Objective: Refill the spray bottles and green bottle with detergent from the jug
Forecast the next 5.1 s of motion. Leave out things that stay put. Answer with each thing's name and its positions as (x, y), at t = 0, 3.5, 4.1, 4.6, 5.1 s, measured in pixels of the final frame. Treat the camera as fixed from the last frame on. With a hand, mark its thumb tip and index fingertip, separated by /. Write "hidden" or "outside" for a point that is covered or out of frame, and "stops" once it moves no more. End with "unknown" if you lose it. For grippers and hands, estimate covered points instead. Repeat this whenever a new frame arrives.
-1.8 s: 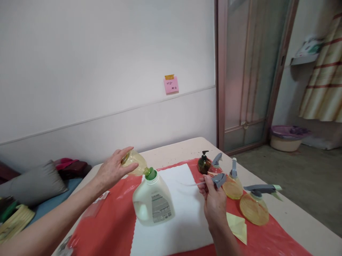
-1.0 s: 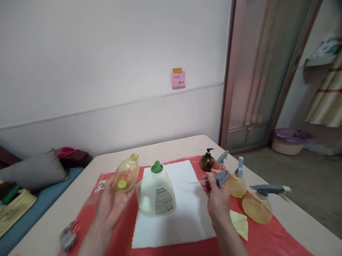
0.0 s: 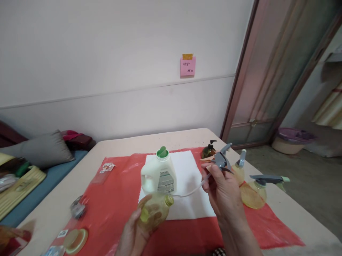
small yellow spray bottle: (156, 209) (131, 175) stops
small gray spray head with tube: (220, 161) (126, 167) stops
ribbed yellow spray bottle: (253, 194) hidden (172, 206) (155, 194) (145, 186)
gray and green spray head with tube: (268, 180) hidden (188, 166) (201, 163) (264, 166)
left hand: (142, 206)/(149, 196) (189, 212)/(172, 188) (160, 191)/(174, 190) unknown

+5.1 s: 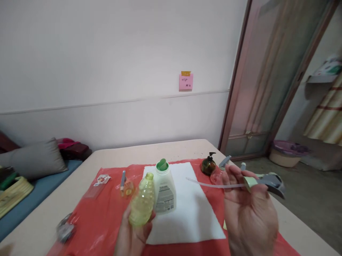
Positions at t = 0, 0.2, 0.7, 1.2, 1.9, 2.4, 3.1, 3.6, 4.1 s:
ribbed yellow spray bottle: (143, 202) (133, 194) (138, 177) (140, 169) (142, 158) (149, 152) (142, 165) (145, 209) (152, 221)
gray and green spray head with tube: (267, 183) (254, 180) (250, 178) (253, 178) (254, 177) (253, 178) (236, 176) (232, 180) (170, 188)
left hand: (135, 204)/(142, 196) (127, 197)/(130, 186) (135, 174)/(133, 169) unknown
right hand: (259, 177)/(246, 174) (242, 173)/(233, 173) (237, 172)/(230, 172) (237, 172)/(230, 173) (238, 172)/(229, 171) (237, 172)/(227, 171) (222, 173)/(215, 171) (219, 179)/(211, 175) (161, 196)/(158, 192)

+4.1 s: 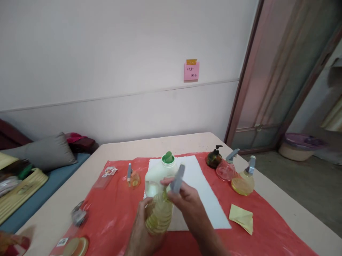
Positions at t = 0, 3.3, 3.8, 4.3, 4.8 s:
ribbed yellow spray bottle: (159, 211) (119, 185) stops
gray and green spray head with tube: (177, 180) (115, 169) stops
ribbed yellow spray bottle: (243, 183) (182, 200) (165, 196) (153, 193) (143, 171)
gray and green spray head with tube: (251, 165) (208, 163) (216, 163) (285, 164) (263, 160)
left hand: (162, 224)/(151, 200) (172, 206)/(175, 186) unknown
right hand: (168, 188)/(164, 184) (201, 172)/(196, 169) (211, 175)/(203, 167) (265, 165)/(262, 165) (252, 162)/(247, 161)

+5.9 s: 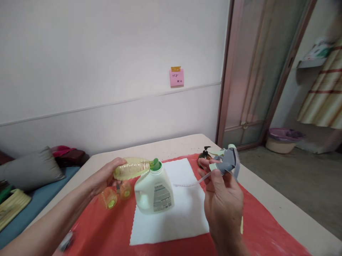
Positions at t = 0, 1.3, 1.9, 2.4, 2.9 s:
ribbed yellow spray bottle: (131, 169) (135, 158) (139, 156) (133, 166) (134, 200)
gray and green spray head with tube: (227, 161) (220, 162) (218, 162) (217, 161) (211, 161)
left hand: (129, 159)/(128, 165) (139, 149)/(130, 155) (145, 156)/(136, 149) (131, 171)/(126, 160) (136, 219)/(131, 192)
right hand: (214, 165)/(211, 162) (207, 166)/(203, 162) (206, 166)/(202, 162) (203, 166)/(201, 162) (198, 168)/(198, 162)

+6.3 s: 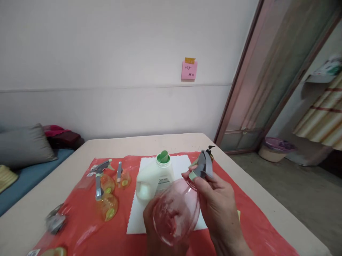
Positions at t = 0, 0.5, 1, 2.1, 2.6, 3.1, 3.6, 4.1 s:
pink spray bottle: (176, 210) (175, 206) (173, 218) (138, 169) (138, 159) (139, 154) (142, 148) (148, 144)
gray and green spray head with tube: (203, 166) (199, 161) (205, 168) (289, 165) (287, 163) (286, 164) (284, 164) (273, 162)
left hand: (180, 218)/(154, 192) (179, 199)/(172, 185) (166, 197)/(173, 195) (129, 163)/(133, 161) (135, 149)/(134, 154) (139, 140)/(136, 145) (147, 136)/(140, 138) (156, 136)/(146, 128)
right hand: (190, 176)/(187, 172) (189, 170)/(187, 164) (203, 182)/(194, 172) (285, 164)/(273, 164) (285, 163)/(270, 164) (284, 164)/(267, 163) (284, 163)/(265, 163) (271, 160)/(252, 160)

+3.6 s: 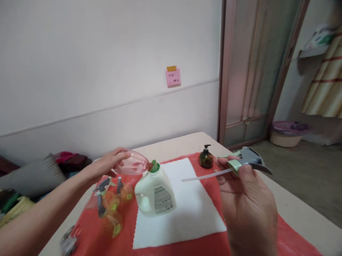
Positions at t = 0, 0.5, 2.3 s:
gray and green spray head with tube: (247, 161) (238, 160) (215, 161)
left hand: (132, 151)/(131, 153) (140, 150)/(135, 143) unknown
right hand: (243, 160)/(235, 161) (231, 159)/(224, 160) (207, 162)/(205, 161)

